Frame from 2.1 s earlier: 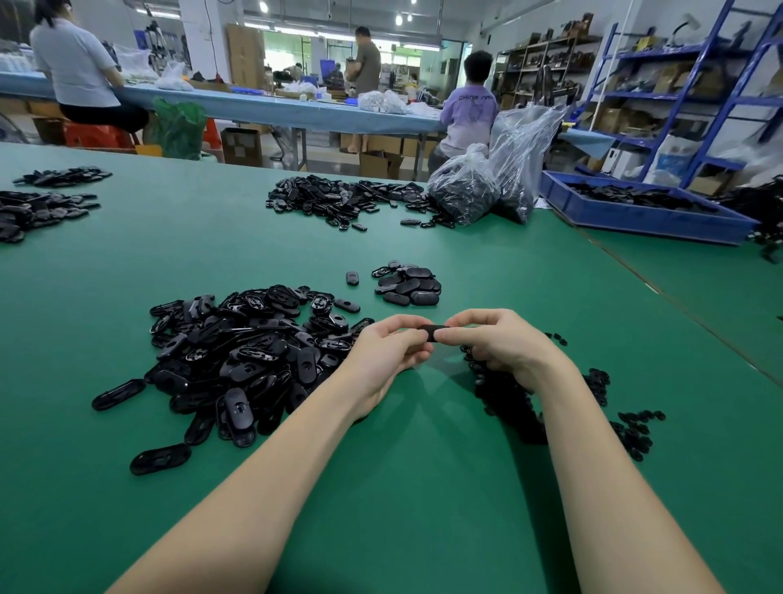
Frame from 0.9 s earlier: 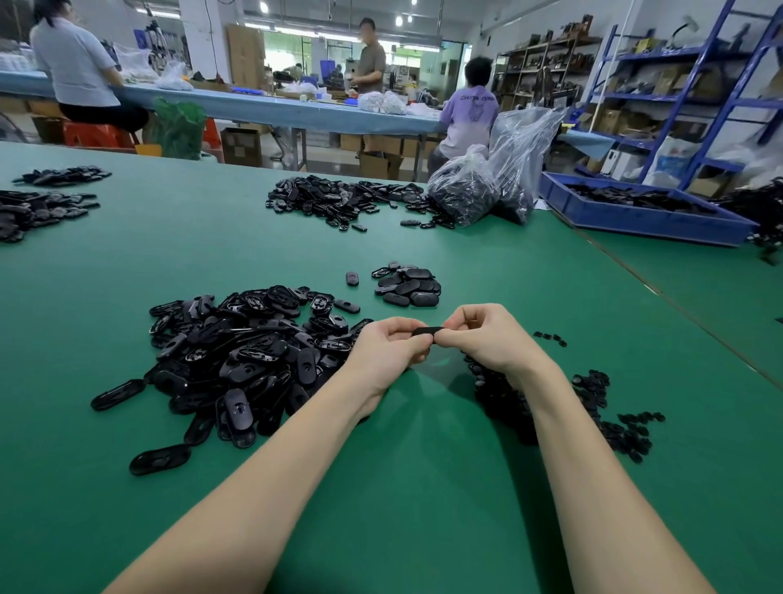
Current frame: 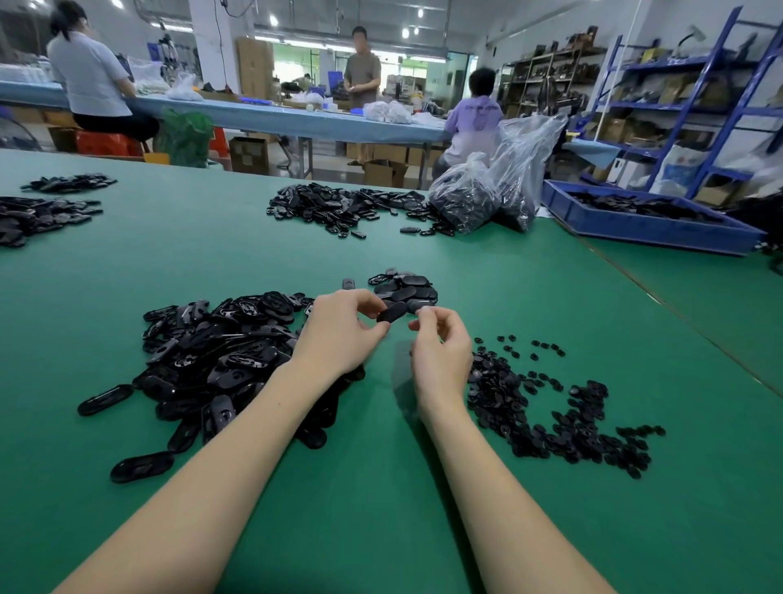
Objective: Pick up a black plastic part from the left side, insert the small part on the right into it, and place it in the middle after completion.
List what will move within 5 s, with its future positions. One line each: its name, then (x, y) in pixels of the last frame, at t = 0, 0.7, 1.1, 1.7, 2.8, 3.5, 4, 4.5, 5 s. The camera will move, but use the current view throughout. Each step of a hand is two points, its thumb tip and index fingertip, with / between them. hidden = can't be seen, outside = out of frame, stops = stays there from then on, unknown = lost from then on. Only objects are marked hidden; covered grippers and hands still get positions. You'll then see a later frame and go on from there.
small black round insert: hidden hidden hidden hidden hidden hidden hidden (458, 352) (444, 341)
left hand: (386, 324)/(389, 315) (399, 278)/(405, 276) (381, 281)/(381, 285) (361, 329)/(360, 327) (392, 320)/(404, 318) (385, 337)/(400, 314) (391, 341)/(406, 316) (395, 342)/(408, 318) (399, 336)/(405, 317)
right hand: (424, 309)/(416, 318) (423, 303)/(411, 324) (425, 306)/(411, 323) (408, 304)/(407, 310) (460, 350)/(464, 351) (466, 340)/(462, 341) (467, 347)/(455, 341) (471, 349)/(458, 346) (454, 342)/(455, 344)

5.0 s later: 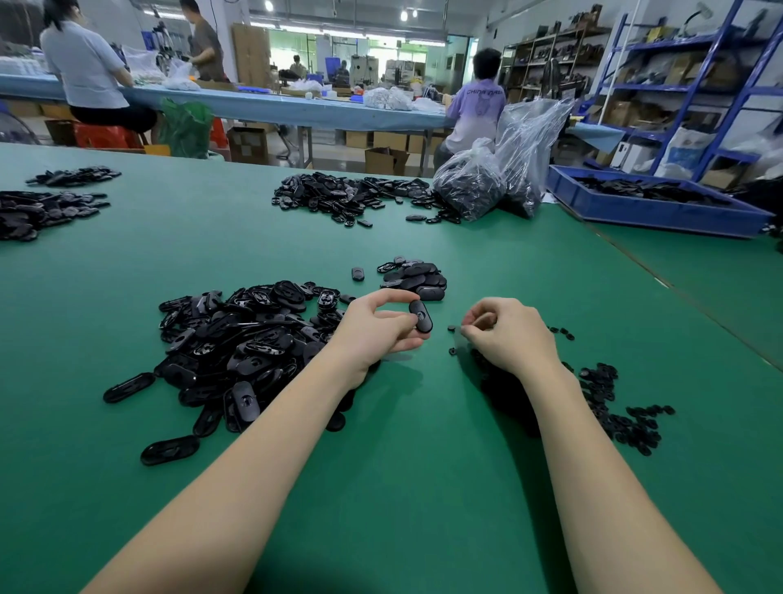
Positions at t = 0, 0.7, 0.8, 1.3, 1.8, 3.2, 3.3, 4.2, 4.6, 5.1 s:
small black round insert: (456, 326) (435, 308) (435, 308) hidden hidden hidden hidden hidden hidden hidden
left hand: (412, 322)/(417, 303) (419, 316)/(422, 301) (419, 316)/(422, 300) (426, 317)/(423, 299) (422, 315)/(424, 301) (411, 311)/(417, 306) (410, 310)/(416, 305) (419, 277)/(423, 269) (376, 310)/(389, 318) (381, 319)/(396, 317)
right hand: (465, 328)/(466, 329) (439, 311)/(437, 307) (439, 311)/(437, 306) (435, 314)/(439, 312) (430, 312)/(437, 306) (419, 313)/(429, 316) (417, 312)/(427, 316) (451, 329)/(447, 329) (437, 328)/(437, 332) (466, 331)/(453, 334)

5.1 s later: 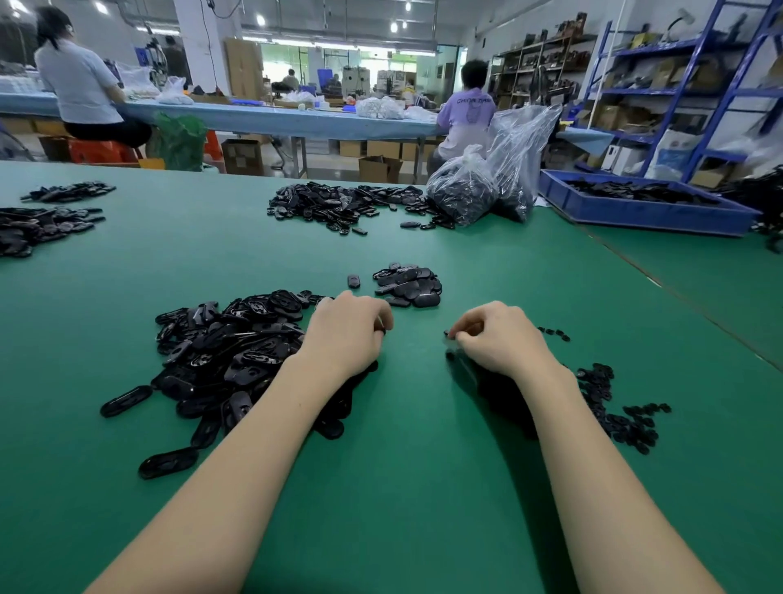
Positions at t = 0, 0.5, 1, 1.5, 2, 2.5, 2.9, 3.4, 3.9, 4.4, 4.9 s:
black oval plastic shell: hidden (416, 325) (415, 322) (411, 317) (420, 311) (420, 304) stops
small black round insert: (450, 355) (437, 337) (424, 318) (425, 314) hidden hidden hidden hidden hidden hidden hidden
left hand: (378, 326)/(392, 322) (406, 325)/(423, 310) (410, 332)/(419, 308) (407, 328)/(400, 311) (416, 317)/(419, 299) (416, 311)/(416, 290) (420, 311)/(419, 293) (419, 313)/(423, 295) (414, 309)/(406, 299) (415, 309)/(419, 299) (417, 315)/(420, 303)
right hand: (462, 335)/(449, 339) (446, 348)/(446, 347) (427, 323)/(424, 318) (430, 313)/(430, 312) (429, 314)/(429, 309) (426, 310)/(425, 307) (424, 309)/(426, 307) (425, 310)/(428, 308) (419, 306)/(426, 302) (427, 305)/(427, 301) (425, 311)/(427, 308)

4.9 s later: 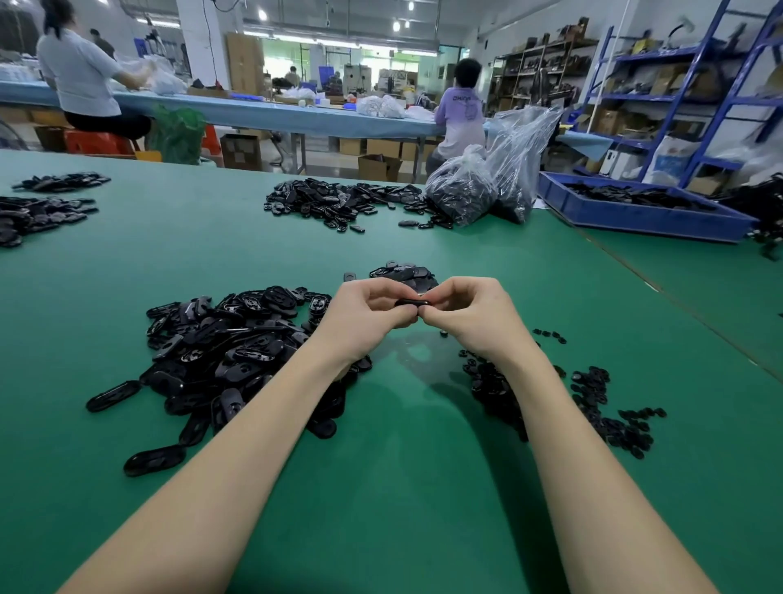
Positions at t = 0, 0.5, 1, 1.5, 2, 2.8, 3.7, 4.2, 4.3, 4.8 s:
black oval plastic shell: (412, 303) (406, 303) (406, 308) (410, 309) (409, 310) (407, 305) (401, 275) stops
black oval plastic shell: hidden hidden hidden hidden hidden hidden (359, 357) (351, 350) (351, 349) (403, 320)
left hand: (413, 314)/(416, 302) (410, 310)/(414, 299) (410, 314)/(413, 304) (411, 319)/(416, 307) (411, 319)/(414, 307) (411, 315)/(408, 301) (391, 276)/(389, 282) (356, 296)/(364, 305) (357, 296)/(366, 305) (399, 318)/(410, 313)
right hand: (421, 310)/(424, 307) (413, 305)/(420, 306) (412, 311)/(423, 317) (414, 312)/(423, 316) (417, 316)/(426, 319) (429, 304)/(430, 309) (424, 320)/(420, 325) (351, 352)/(351, 342) (354, 346)/(354, 343) (409, 310)/(401, 318)

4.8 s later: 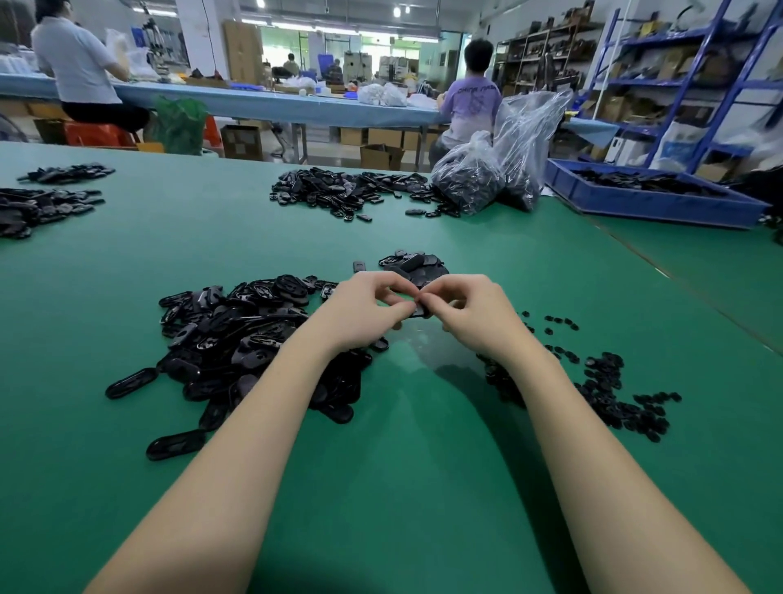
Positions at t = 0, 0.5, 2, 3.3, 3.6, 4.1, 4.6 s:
black oval plastic shell: (416, 306) (416, 303) (424, 291) (422, 290) (418, 297) stops
small black round insert: hidden (455, 318) (433, 292) hidden hidden hidden hidden
left hand: (412, 305)/(423, 299) (421, 300)/(416, 297) (408, 290)/(415, 274) (415, 284)/(417, 273) (417, 294)/(414, 288) (419, 299)/(415, 296) (421, 303)/(417, 298)
right hand: (422, 296)/(415, 304) (481, 315)/(475, 313) (435, 297)/(437, 295) (427, 285)/(427, 306) (424, 294)/(427, 311) (422, 304)/(432, 312) (423, 305)/(436, 313)

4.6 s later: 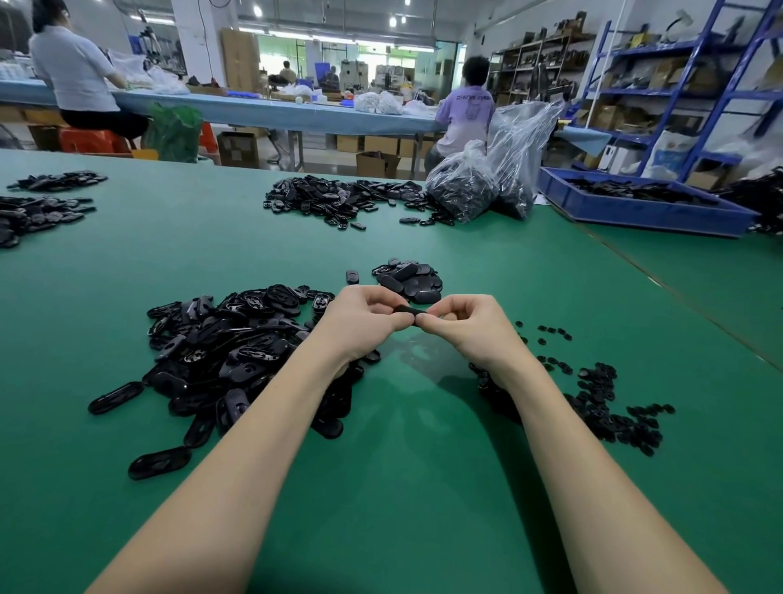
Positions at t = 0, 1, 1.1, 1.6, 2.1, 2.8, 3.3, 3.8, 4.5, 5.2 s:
small black round insert: hidden hidden hidden hidden hidden hidden hidden (469, 347) (429, 308) hidden
left hand: (413, 313)/(409, 309) (407, 313)/(410, 299) (412, 307)/(412, 291) (411, 266)/(403, 260) (387, 287)/(397, 289) (346, 300)/(353, 293) (423, 307)/(419, 299) (432, 319)/(424, 317) (410, 331)/(420, 313) (415, 327)/(423, 313)
right hand: (415, 316)/(428, 324) (420, 307)/(427, 314) (425, 301)/(430, 303) (446, 303)/(441, 300) (437, 307)/(431, 306) (405, 340)/(401, 343) (428, 328)/(424, 333) (468, 341)/(466, 339) (431, 314)/(431, 307) (429, 317)/(432, 313)

